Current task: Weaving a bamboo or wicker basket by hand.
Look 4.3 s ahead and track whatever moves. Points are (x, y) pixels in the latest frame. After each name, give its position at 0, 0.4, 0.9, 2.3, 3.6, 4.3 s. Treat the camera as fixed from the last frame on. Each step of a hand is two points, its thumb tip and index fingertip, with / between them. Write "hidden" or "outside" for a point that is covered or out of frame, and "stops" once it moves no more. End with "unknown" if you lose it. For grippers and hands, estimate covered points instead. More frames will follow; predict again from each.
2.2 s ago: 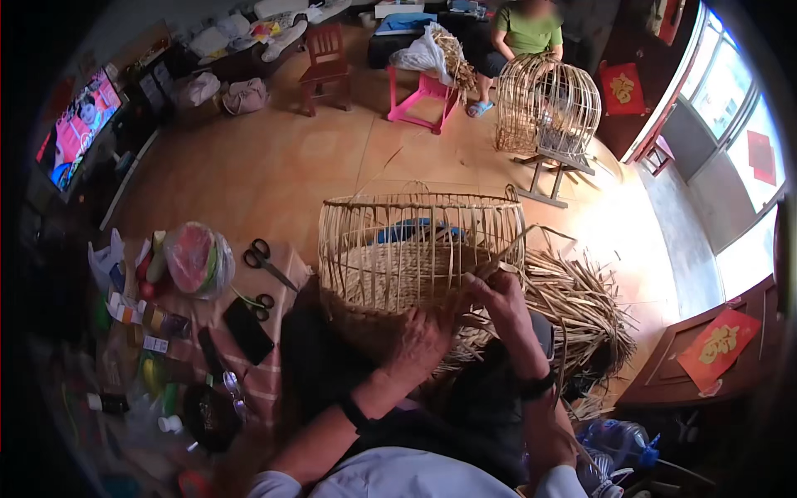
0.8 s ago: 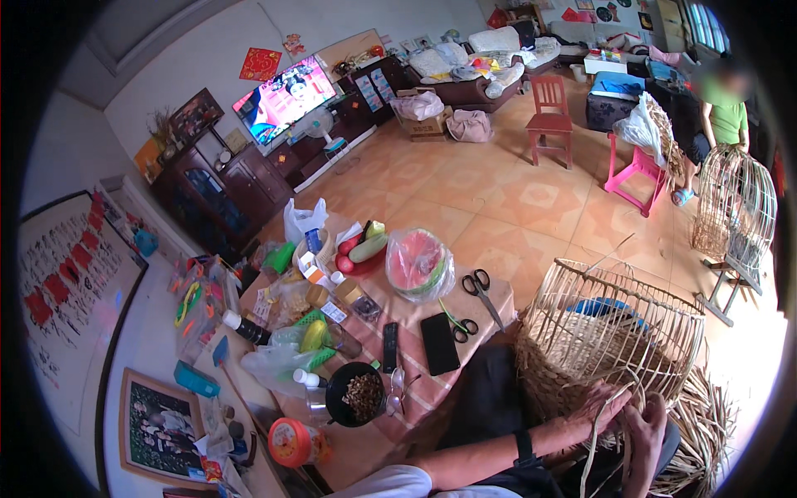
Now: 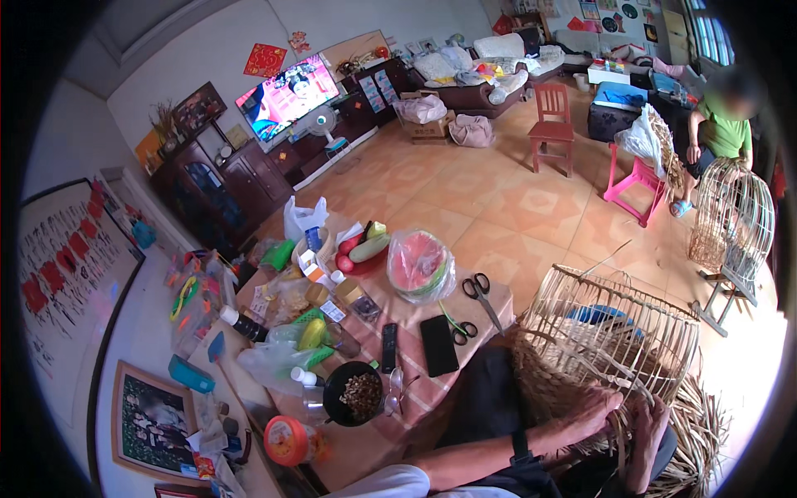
partly woven wicker basket: (604, 355) (606, 355) (605, 352) (601, 352) (602, 348) (621, 352)
left hand: (605, 418)/(612, 405) (584, 411)/(589, 400) (584, 392)/(598, 373) (597, 381)/(603, 376) (598, 376)/(602, 364) (578, 369)/(583, 358)
right hand: (643, 400)/(646, 398) (633, 394)/(630, 405) (634, 376)/(630, 375) (702, 435)/(701, 418) (583, 409)/(596, 400) (590, 386)/(597, 380)

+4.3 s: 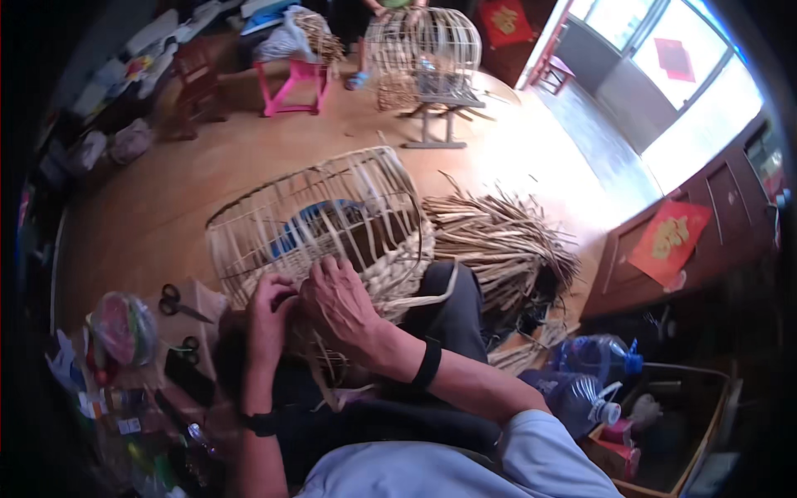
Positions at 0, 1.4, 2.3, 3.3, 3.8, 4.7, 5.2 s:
partly woven wicker basket: (324, 249) (340, 242) (331, 248) (317, 252) (333, 255) (334, 244) (339, 243)
small tied bundle of dried reeds: hidden hidden hidden hidden hidden (521, 321) (502, 345)
left hand: (296, 296)/(292, 284) (273, 310)/(260, 294) (265, 320)/(249, 305) (255, 323)/(238, 304) (269, 321)/(252, 302) (270, 309)/(257, 297) (270, 306)/(260, 293)
right hand: (316, 305)/(320, 293) (486, 320)/(488, 314) (490, 291)/(494, 290) (485, 301)/(484, 302) (503, 292)/(499, 295) (533, 303)/(541, 310) (494, 352)/(502, 352)

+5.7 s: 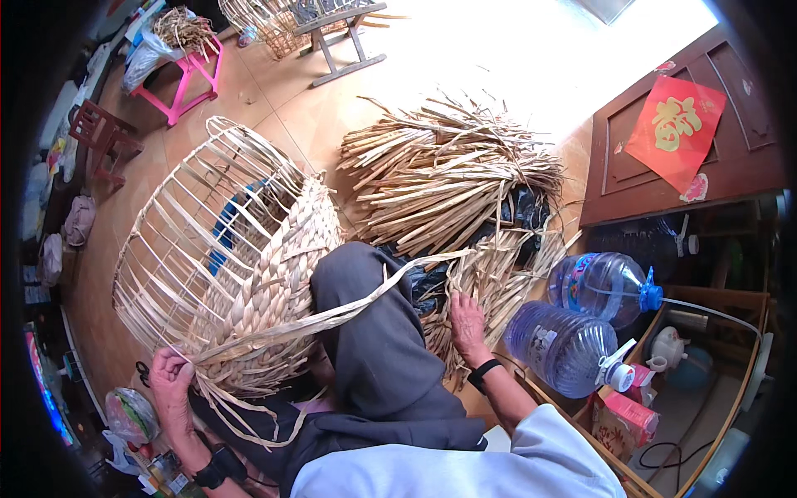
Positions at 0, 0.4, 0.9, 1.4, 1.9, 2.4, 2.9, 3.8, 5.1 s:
partly woven wicker basket: (228, 259) (229, 260) (221, 271) (220, 274) (224, 268) (226, 266) (218, 274) (198, 323) (193, 331)
small tied bundle of dried reeds: (486, 284) (482, 286) (515, 291) (560, 264) (607, 245) (470, 241) stops
single dried reed strand: hidden hidden hidden hidden hidden (556, 252) (559, 275) (237, 344) (245, 325)
left hand: (191, 365)/(180, 353) (192, 360)/(182, 350) (193, 357)/(185, 348) (195, 354)/(185, 343) (192, 355)/(183, 344) (189, 358)/(180, 347) (195, 355)/(187, 344) (222, 350)/(216, 338) (213, 355)/(208, 340)
right hand: (455, 316)/(455, 295) (451, 321)/(451, 319) (523, 290)/(526, 274) (587, 280)/(587, 264) (642, 237)/(644, 223) (545, 255)/(545, 247) (567, 263)/(556, 245) (250, 354)/(248, 340) (236, 383)/(233, 361)

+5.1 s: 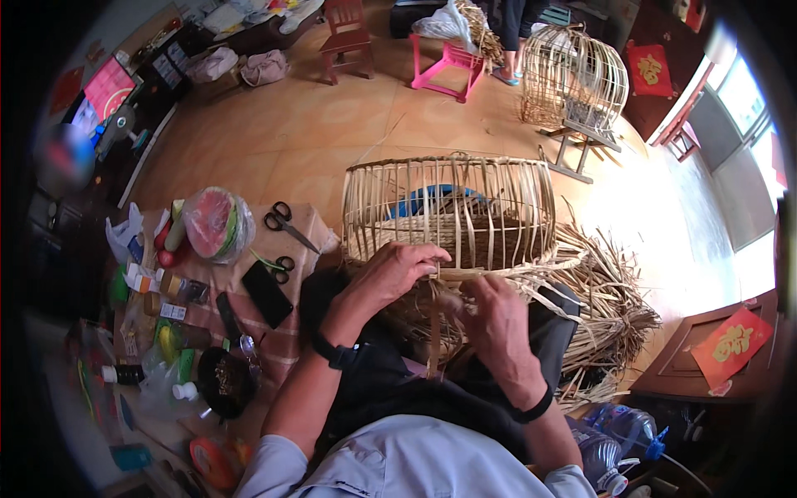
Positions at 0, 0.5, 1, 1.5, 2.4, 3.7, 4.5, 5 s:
partly woven wicker basket: (448, 243) (444, 241) (439, 240) (443, 239) (441, 237) (447, 237) (454, 237) (489, 240)
left hand: (432, 270)/(439, 258) (439, 276)/(447, 262) (444, 290)/(443, 269) (440, 280)/(440, 263) (449, 288)/(449, 254) (450, 280)/(447, 264) (448, 272)/(448, 265) (423, 266)/(424, 251)
right hand: (453, 302)/(471, 287) (444, 324)/(451, 320) (514, 263)/(494, 276) (477, 294)/(474, 285) (472, 233)/(471, 245) (471, 266)/(476, 242) (498, 265)/(488, 269) (500, 314)/(482, 339)

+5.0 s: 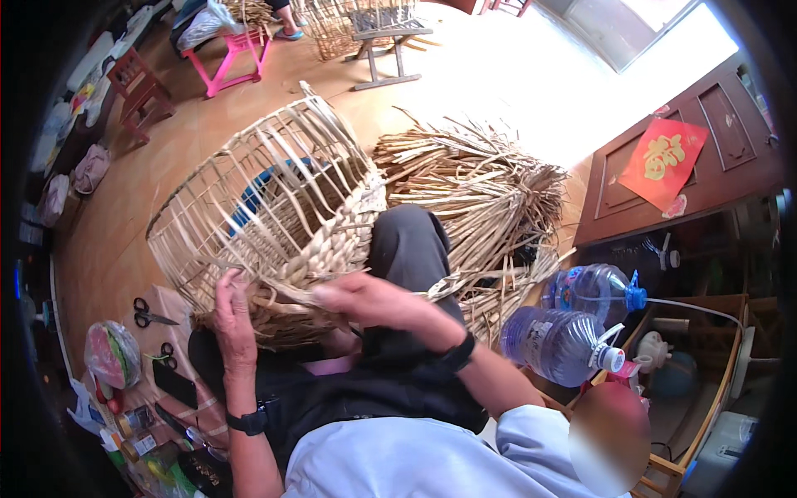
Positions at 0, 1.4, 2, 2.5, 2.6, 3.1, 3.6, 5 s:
partly woven wicker basket: (276, 222) (265, 221) (238, 242) (238, 246) (238, 244) (231, 252) (235, 246) (240, 237)
single dried reed strand: hidden (546, 256) (349, 255) (277, 229) (283, 255) (296, 267) (300, 265) (312, 259)
left hand: (240, 287)/(238, 269) (221, 290)/(217, 270) (254, 276)/(244, 264) (262, 266)/(252, 252) (263, 266)/(251, 245) (258, 269)/(242, 254) (260, 273)/(251, 263) (260, 274)/(264, 254)
right hand: (319, 297)/(328, 326) (520, 252)/(517, 254) (431, 282)/(423, 269) (312, 255)/(314, 242) (321, 267)/(327, 259) (323, 269)/(336, 265) (330, 271)/(342, 266) (314, 298)/(304, 275)

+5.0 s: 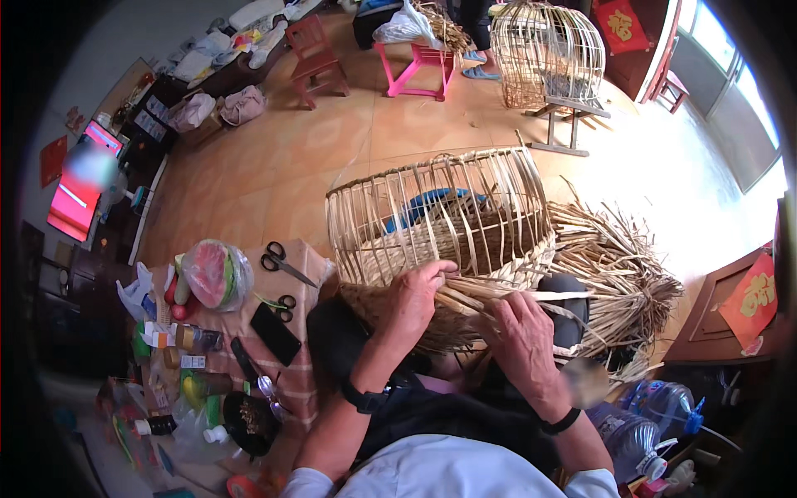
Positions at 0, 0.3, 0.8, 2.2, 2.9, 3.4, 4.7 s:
left hand: (441, 282)/(451, 266) (438, 278)/(442, 259) (438, 275)/(444, 264) (450, 288)/(445, 278) (487, 303)/(476, 264) (482, 298)/(466, 275) (473, 315)/(457, 291)
right hand: (485, 323)/(491, 300) (454, 295)/(464, 280) (475, 298)/(471, 286) (465, 300)/(470, 282) (478, 257)/(475, 249) (468, 264)/(477, 253) (500, 302)/(493, 298)

